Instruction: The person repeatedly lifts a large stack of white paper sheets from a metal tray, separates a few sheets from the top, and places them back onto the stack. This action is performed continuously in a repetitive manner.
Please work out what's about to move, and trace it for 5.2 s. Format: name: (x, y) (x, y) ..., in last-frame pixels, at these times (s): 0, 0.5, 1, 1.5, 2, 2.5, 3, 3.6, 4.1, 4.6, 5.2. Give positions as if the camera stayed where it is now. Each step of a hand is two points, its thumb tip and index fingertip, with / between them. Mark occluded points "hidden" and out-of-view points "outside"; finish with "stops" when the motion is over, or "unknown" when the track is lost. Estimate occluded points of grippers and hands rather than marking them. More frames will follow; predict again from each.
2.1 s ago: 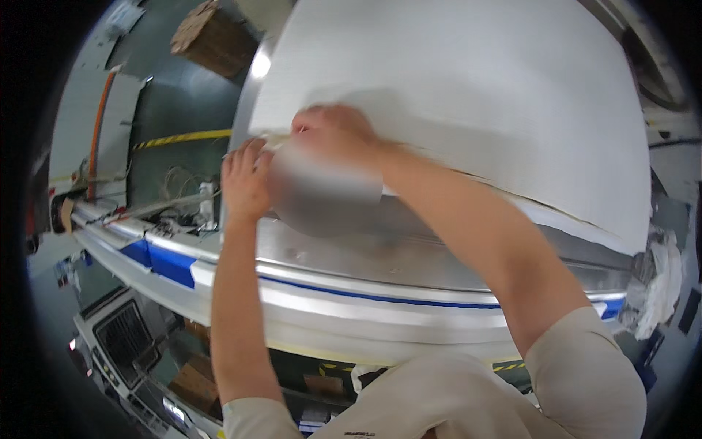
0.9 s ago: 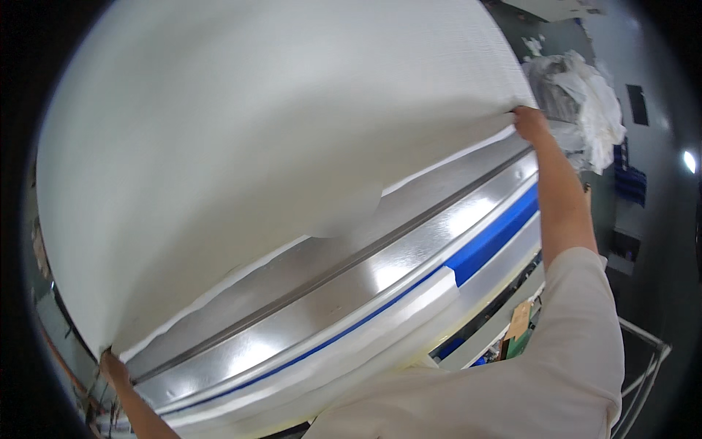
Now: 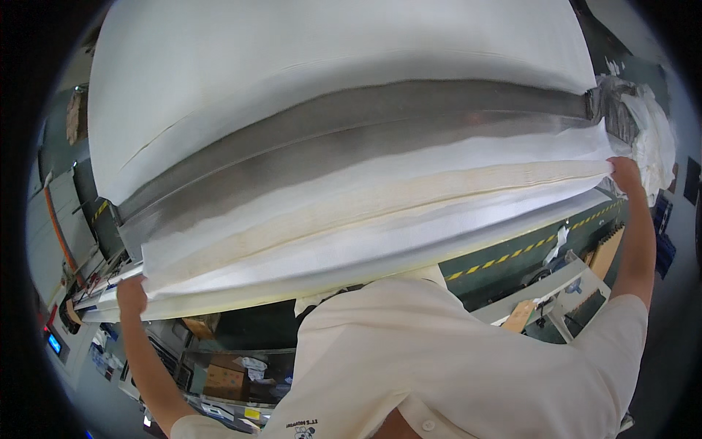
long bundle of folded white paper: (371, 203) (365, 240) (360, 238) (391, 215) (303, 255) stops
long bundle of folded white paper: hidden hidden hidden hidden (316, 77) (316, 77) (170, 135) (196, 131) (289, 97) (409, 75) (374, 62)
left hand: (136, 288)/(142, 279) (166, 293)/(166, 293) (138, 285)/(135, 279) (149, 260)/(147, 253) (154, 198)/(144, 193) (155, 194)/(143, 190) (124, 189)/(110, 185) (125, 187)/(117, 178) (125, 193)/(126, 173) (117, 189)/(119, 186) (99, 204)/(103, 190)
right hand: (615, 172)/(610, 164) (593, 192)/(594, 194) (585, 204)/(585, 196) (564, 188)/(562, 182) (306, 118)/(316, 114) (118, 157)/(121, 151) (119, 150)/(123, 147) (115, 161)/(120, 157) (435, 45)/(454, 61) (573, 88)/(579, 90) (606, 99)/(602, 90)

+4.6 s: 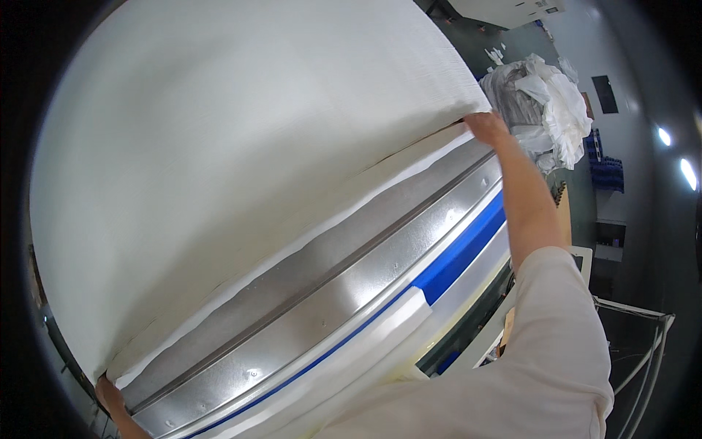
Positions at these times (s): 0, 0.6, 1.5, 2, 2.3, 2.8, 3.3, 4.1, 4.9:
long bundle of folded white paper: (313, 214) (278, 241) (356, 357) (325, 369) (327, 372) (370, 328) (330, 339) stops
long bundle of folded white paper: hidden hidden hidden hidden hidden hidden (236, 198) (236, 198) (140, 338)
left hand: (104, 377)/(103, 373) (100, 402)/(96, 387) outside outside outside outside/(159, 436) (154, 428)/(148, 427) (148, 386)/(135, 382) (111, 379)/(96, 373)
right hand: (465, 126)/(471, 121) (499, 114)/(493, 107) (526, 200)/(529, 199) (526, 200)/(527, 200) (522, 198)/(524, 199) (512, 227)/(508, 217) (470, 208)/(470, 204) (98, 360)/(98, 352) (94, 354)/(95, 349)

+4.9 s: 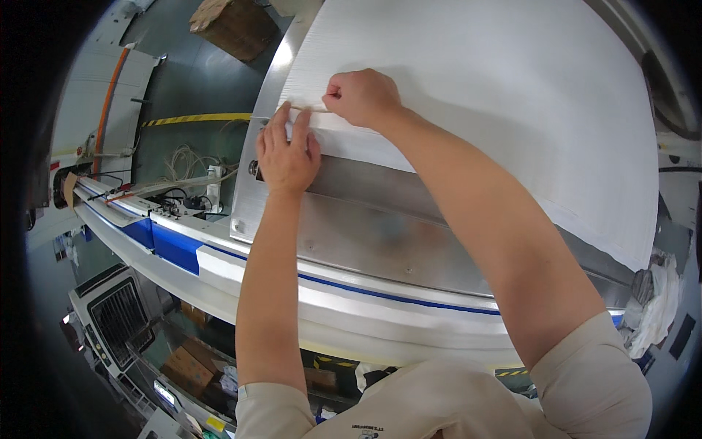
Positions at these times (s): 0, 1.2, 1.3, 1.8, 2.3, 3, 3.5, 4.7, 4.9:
long bundle of folded white paper: (441, 161) (510, 222) (504, 223) (502, 217) (520, 260) (456, 329) (456, 316) (442, 328) (452, 327)
left hand: (308, 134)/(307, 109) (214, 141)/(213, 141) (218, 137)/(218, 135) (224, 127)/(235, 120) (203, 196)/(216, 187) (244, 291)/(238, 291) (228, 260)/(223, 260) (224, 267)/(216, 262) (199, 249)/(197, 232)
right hand: (333, 99)/(335, 99) (627, 259)/(629, 260) (629, 272)/(629, 265) (643, 275)/(642, 268) (650, 308)/(650, 301) (610, 339)/(610, 340) (618, 336)/(617, 331) (610, 342)/(608, 340) (601, 346)/(601, 340)

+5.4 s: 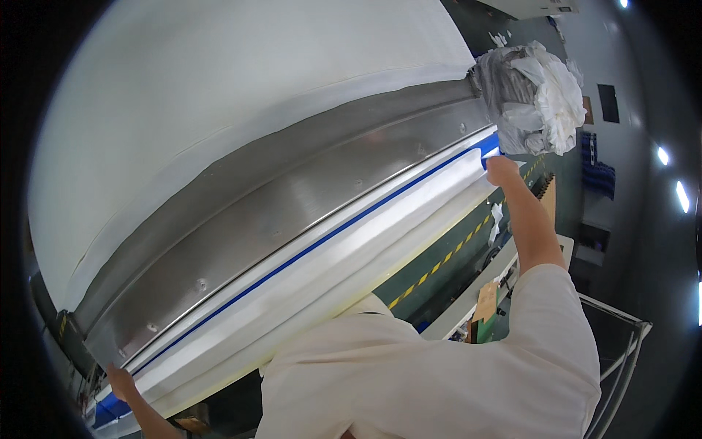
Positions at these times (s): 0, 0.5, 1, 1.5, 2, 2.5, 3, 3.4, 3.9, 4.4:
long bundle of folded white paper: (335, 247) (264, 315) (264, 315) (264, 315) (264, 315) (264, 315) (264, 315) (264, 315) (264, 315) hidden
long bundle of folded white paper: hidden (222, 140) (222, 140) (186, 167) (189, 171) (227, 178) (268, 152) (277, 165) (261, 178) (298, 258)
left hand: (114, 366)/(107, 361) (101, 299)/(91, 296) (103, 299)/(92, 295) (84, 302)/(71, 300) (72, 294)/(63, 290) (80, 316)/(70, 299) (73, 286)/(73, 287) (71, 318)/(70, 315) (61, 331)/(58, 318) (116, 387)/(116, 378)
right hand: (494, 173)/(493, 169) (255, 187)/(262, 183) (64, 271)/(66, 265) (61, 265)/(63, 261) (62, 262)/(64, 257) (108, 234)/(121, 226) (399, 64)/(410, 82) (456, 75)/(455, 73) (510, 73)/(503, 64) (519, 135)/(512, 131)

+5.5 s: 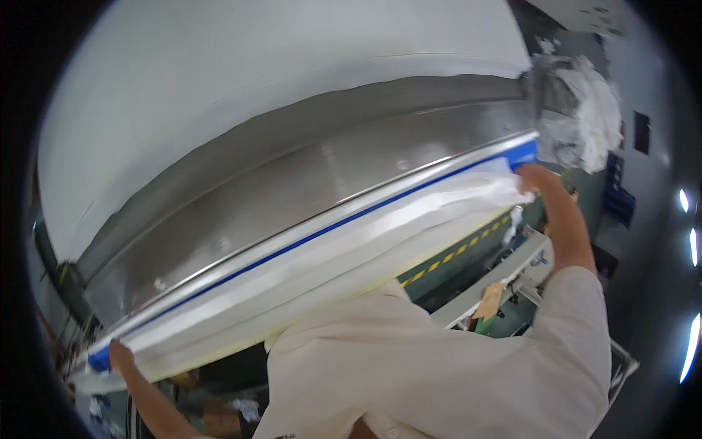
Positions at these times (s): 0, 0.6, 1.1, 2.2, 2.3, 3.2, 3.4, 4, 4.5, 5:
long bundle of folded white paper: (351, 233) (286, 271) (286, 271) (286, 271) (286, 271) (286, 271) (286, 271) (286, 271) (286, 271) hidden
long bundle of folded white paper: hidden (260, 97) (260, 97) (211, 125) (224, 123) (302, 114) (325, 121) (286, 134) (311, 199) (329, 261)
left hand: (119, 343)/(114, 340) (102, 277)/(92, 274) (108, 247)/(96, 243) (79, 242)/(69, 233) (80, 243)/(71, 236) (68, 257)/(69, 256) (71, 251)/(72, 249) (57, 276)/(58, 262) (99, 343)/(99, 332) (141, 349)/(140, 352)
right hand: (526, 193)/(520, 178) (446, 143)/(449, 141) (91, 210)/(95, 200) (67, 209)/(70, 204) (66, 217)/(69, 213) (471, 49)/(478, 67) (509, 77)/(508, 75) (546, 82)/(538, 75) (561, 139)/(556, 131) (546, 177)/(547, 178)

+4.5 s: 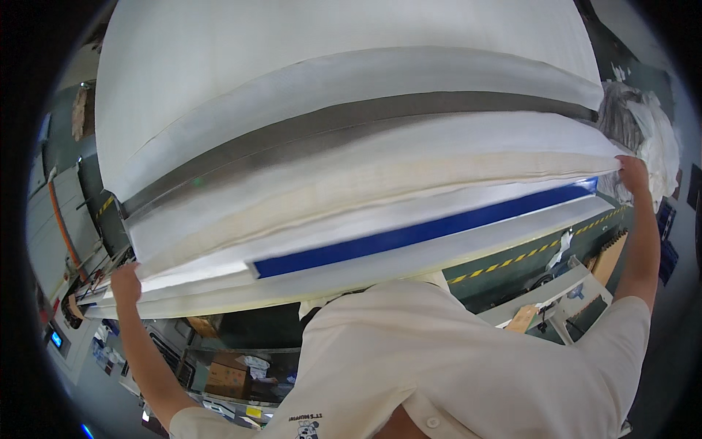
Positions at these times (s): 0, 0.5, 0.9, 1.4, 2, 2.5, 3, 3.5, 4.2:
long bundle of folded white paper: (373, 179) (373, 243) (359, 245) (407, 219) (286, 260) stops
long bundle of folded white paper: hidden hidden hidden hidden (334, 70) (334, 70) (185, 123) (183, 128) (281, 99)
left hand: (131, 275)/(134, 266) (173, 289)/(172, 291) (162, 287)/(161, 287) (156, 271)/(155, 270) (155, 188)/(145, 183) (161, 186)/(149, 181) (142, 185)/(128, 181) (129, 176)/(118, 171) (129, 193)/(127, 172)
right hand: (622, 168)/(618, 159) (602, 205)/(603, 206) (600, 206)/(599, 206) (572, 201)/(567, 191) (429, 111)/(434, 109) (125, 149)/(130, 143) (126, 145)/(130, 141) (124, 144)/(129, 141) (386, 54)/(403, 67)

